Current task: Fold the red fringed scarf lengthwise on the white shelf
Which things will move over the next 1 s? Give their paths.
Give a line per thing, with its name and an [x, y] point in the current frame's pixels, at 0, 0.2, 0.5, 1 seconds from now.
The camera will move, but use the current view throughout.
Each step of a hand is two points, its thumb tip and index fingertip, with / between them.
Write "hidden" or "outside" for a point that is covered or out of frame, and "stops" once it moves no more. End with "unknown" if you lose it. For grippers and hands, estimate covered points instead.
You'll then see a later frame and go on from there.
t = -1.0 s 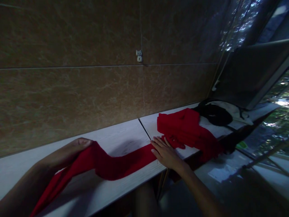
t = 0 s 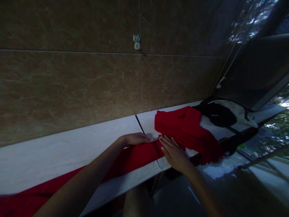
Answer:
long red fringed scarf: [118, 166] [116, 168] [115, 170] [81, 180]
left hand: [156, 142]/[150, 148] [155, 144]/[151, 149] [148, 142]/[146, 139] [144, 170]/[146, 150]
right hand: [162, 148]/[158, 140] [162, 148]/[158, 140] [162, 148]/[158, 140] [149, 139]/[149, 143]

